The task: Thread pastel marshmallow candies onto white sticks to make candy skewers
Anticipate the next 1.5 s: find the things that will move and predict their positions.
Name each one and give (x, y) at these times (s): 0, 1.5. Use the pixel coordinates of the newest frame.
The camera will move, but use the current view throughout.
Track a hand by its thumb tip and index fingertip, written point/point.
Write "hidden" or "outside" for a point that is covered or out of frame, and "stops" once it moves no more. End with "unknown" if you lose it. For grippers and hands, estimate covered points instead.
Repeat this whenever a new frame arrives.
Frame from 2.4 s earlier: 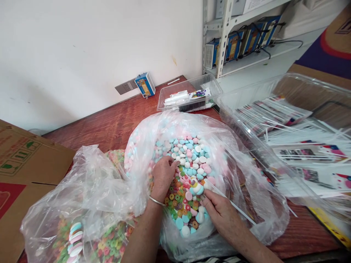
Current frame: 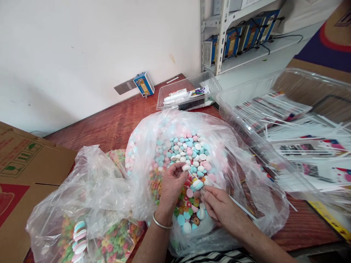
white marshmallow candy: (186, 167) (190, 178)
left hand: (189, 170)/(187, 165) (178, 181)/(182, 182)
right hand: (200, 191)/(201, 201) (202, 194)/(205, 206)

